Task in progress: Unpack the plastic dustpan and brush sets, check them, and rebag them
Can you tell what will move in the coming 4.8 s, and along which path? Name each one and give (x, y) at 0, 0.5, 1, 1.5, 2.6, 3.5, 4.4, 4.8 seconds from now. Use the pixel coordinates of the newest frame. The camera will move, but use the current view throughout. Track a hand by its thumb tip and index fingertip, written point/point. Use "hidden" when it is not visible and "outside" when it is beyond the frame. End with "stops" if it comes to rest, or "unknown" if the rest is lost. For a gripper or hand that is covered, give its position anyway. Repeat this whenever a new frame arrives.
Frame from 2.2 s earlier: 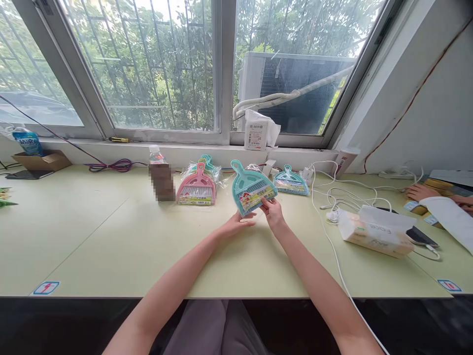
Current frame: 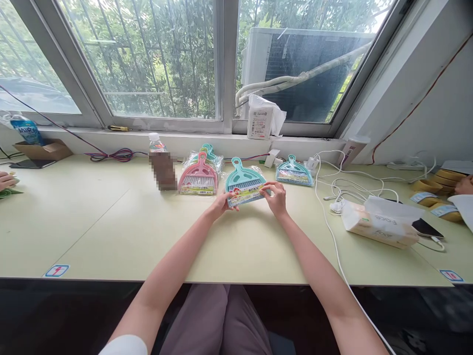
bagged teal dustpan and brush set: (245, 183) (246, 187) (246, 184) (252, 183) (243, 187) (242, 188) (191, 183) (187, 174)
bagged pink dustpan and brush set: (199, 177) (199, 177) (199, 177) (199, 177) (199, 177) (198, 178) (192, 170) (192, 167)
left hand: (236, 195)/(237, 188) (242, 201)/(243, 195) (242, 206)/(243, 193) (248, 199)/(237, 180) (229, 193)/(224, 197) (198, 191)/(201, 192) (177, 177)/(180, 173) (207, 189)/(208, 189)
right hand: (262, 189)/(261, 191) (264, 188)/(263, 190) (263, 188)/(262, 187) (266, 188)/(268, 186) (261, 194)/(261, 191) (260, 195)/(260, 191) (222, 197)/(223, 194) (213, 187)/(217, 187)

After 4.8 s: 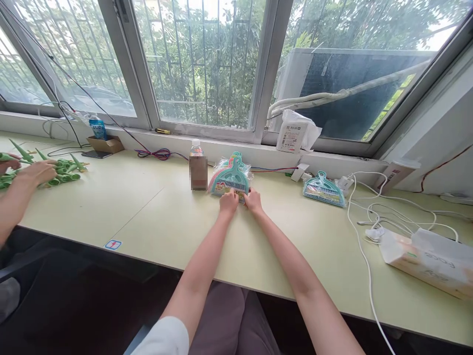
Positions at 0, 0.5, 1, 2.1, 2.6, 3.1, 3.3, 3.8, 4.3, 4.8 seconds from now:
bagged teal dustpan and brush set: (232, 179) (228, 179) (231, 176) (222, 196) stops
teal plastic dustpan: (323, 189) (323, 189) (323, 189) (321, 188) (331, 198) (300, 188) (270, 199) (265, 196) (269, 190) (280, 198)
small teal hand brush: (323, 188) (323, 188) (323, 188) (321, 187) (331, 195) (300, 186) (269, 197) (264, 195) (268, 189) (280, 197)
colorful printed label card: (322, 195) (322, 195) (322, 195) (319, 193) (329, 203) (301, 197) (275, 209) (271, 205) (279, 201) (293, 204)
clear plastic bag: (323, 189) (323, 189) (323, 189) (321, 187) (331, 195) (299, 186) (269, 196) (264, 193) (266, 185) (266, 189)
left hand: (235, 193)/(235, 193) (231, 195)/(231, 193) (232, 194)/(229, 188) (234, 196)/(233, 192) (238, 196)/(240, 195) (239, 187)/(241, 188) (253, 187)/(258, 190) (254, 192)/(251, 183) (255, 188)/(256, 185) (262, 204)/(261, 202)
right hand: (241, 193)/(244, 193) (282, 199)/(278, 194) (320, 202)/(329, 197) (336, 201)/(339, 200) (356, 213)/(358, 209) (323, 198)/(326, 194) (297, 199)/(298, 193) (271, 212)/(268, 215) (282, 201)/(282, 202) (294, 202)/(297, 198)

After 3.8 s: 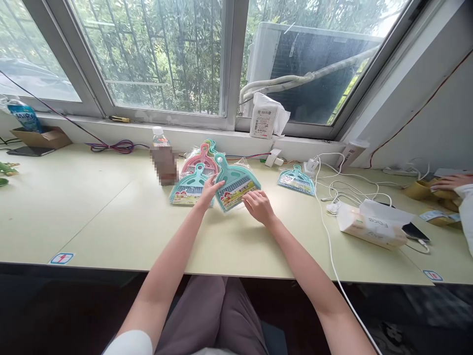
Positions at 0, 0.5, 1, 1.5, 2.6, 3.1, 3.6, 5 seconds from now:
teal plastic dustpan: (236, 184) (240, 178) (250, 186) (270, 179) (252, 204) (256, 213) hidden (266, 214)
small teal hand brush: (235, 183) (239, 177) (250, 185) (269, 177) (251, 203) (253, 210) (281, 207) (267, 213)
colorful printed label card: (239, 193) (246, 189) (259, 190) (276, 183) (303, 188) (301, 194) stops
clear plastic bag: (236, 181) (237, 173) (237, 177) (202, 169) (219, 186) stops
left hand: (226, 181)/(223, 173) (225, 177)/(227, 175) (233, 193)/(233, 191) (201, 178)/(192, 168) (238, 189)/(244, 192) (246, 192)/(251, 192) unknown
right hand: (243, 200)/(241, 203) (253, 188)/(254, 189) (264, 188)/(268, 184) (280, 184)/(284, 181) (292, 184)/(292, 181) (256, 191)/(256, 200) (285, 187)/(283, 195) (260, 203)/(263, 202)

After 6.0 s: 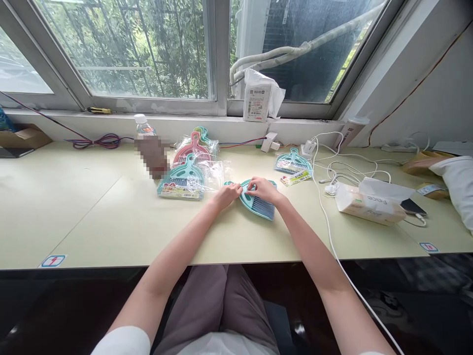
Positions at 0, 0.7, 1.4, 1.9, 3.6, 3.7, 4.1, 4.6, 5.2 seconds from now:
teal plastic dustpan: (257, 199) (259, 201) (251, 187) (235, 171) (235, 172) (235, 172) (234, 171) (238, 171) (251, 172)
small teal hand brush: (259, 201) (260, 202) (251, 187) (235, 171) (235, 173) (234, 173) (232, 170) (238, 170) (249, 170)
colorful printed label card: (296, 177) (296, 177) (296, 177) (286, 175) (248, 166) (235, 176) (242, 180) (245, 180) (258, 175)
left hand: (233, 192)/(238, 193) (238, 193)/(242, 195) (248, 184)/(245, 173) (228, 175)/(226, 170) (224, 171)/(226, 170) unknown
right hand: (246, 193)/(249, 193) (247, 193)/(249, 194) (252, 172)/(254, 174) (270, 181)/(271, 179) (255, 171)/(257, 159) (238, 183)/(239, 169) (238, 182)/(240, 170) (245, 179)/(246, 176) (259, 176)/(260, 172)

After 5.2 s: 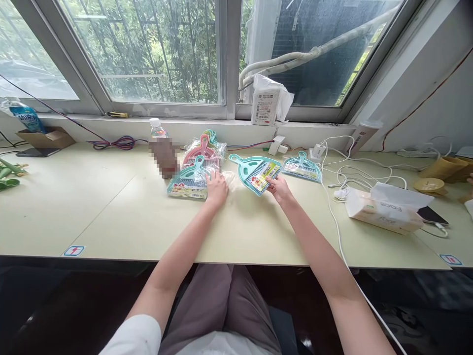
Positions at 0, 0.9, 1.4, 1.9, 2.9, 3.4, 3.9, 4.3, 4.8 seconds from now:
teal plastic dustpan: (258, 174) (248, 181) (247, 177) (249, 171) (254, 167) (249, 167) (254, 167) (251, 169) (254, 172)
small teal hand brush: (256, 172) (246, 179) (245, 175) (249, 169) (254, 165) (248, 165) (253, 165) (250, 167) (252, 170)
colorful printed label card: (265, 177) (253, 183) (252, 181) (256, 178) (260, 175) (256, 177) (259, 175) (257, 178) (258, 179)
clear plastic bag: (220, 178) (226, 166) (232, 164) (240, 157) (252, 162) (248, 163) (253, 163) (250, 167) (251, 171)
left hand: (229, 186)/(225, 176) (230, 174)/(234, 172) (239, 177)/(244, 172) (231, 167)/(230, 163) (254, 183)/(253, 176) (244, 177)/(251, 176) (249, 182)/(248, 175) (245, 179)/(247, 175) (252, 187)/(252, 180)
right hand: (266, 178)/(267, 175) (254, 182)/(255, 178) (252, 182)/(253, 177) (257, 178)/(258, 176) (260, 176)/(261, 173) (258, 177)/(258, 173) (260, 176)/(261, 173) stops

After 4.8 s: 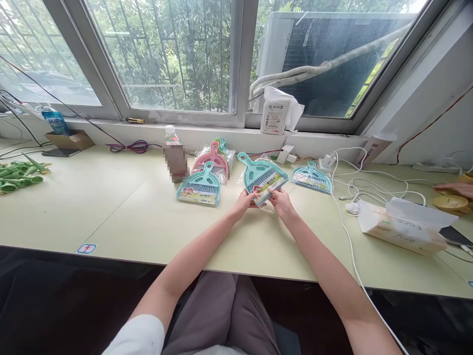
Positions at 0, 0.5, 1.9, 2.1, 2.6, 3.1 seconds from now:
bagged teal dustpan and brush set: (200, 187) (200, 187) (200, 187) (200, 187) (210, 185) (213, 161)
teal plastic dustpan: (263, 179) (246, 173) (228, 183) (200, 192) (214, 189) (215, 166)
small teal hand brush: (262, 177) (244, 171) (229, 180) (201, 190) (214, 187) (215, 164)
colorful printed label card: (268, 187) (250, 178) (225, 191) (197, 204) (214, 200) (215, 177)
clear plastic bag: (262, 178) (245, 172) (228, 182) (201, 190) (214, 188) (215, 165)
bagged pink dustpan and brush set: (211, 162) (211, 162) (211, 162) (211, 162) (211, 162) (200, 156)
left hand: (261, 195)/(261, 188) (236, 184)/(239, 183) (207, 189)/(205, 184) (179, 204)/(176, 204) (199, 202)/(196, 196) (205, 177)/(200, 170)
right hand: (269, 187)/(270, 184) (279, 187)/(280, 172) (242, 199)/(240, 191) (215, 208)/(219, 196) (226, 197)/(229, 182) (226, 178)/(234, 164)

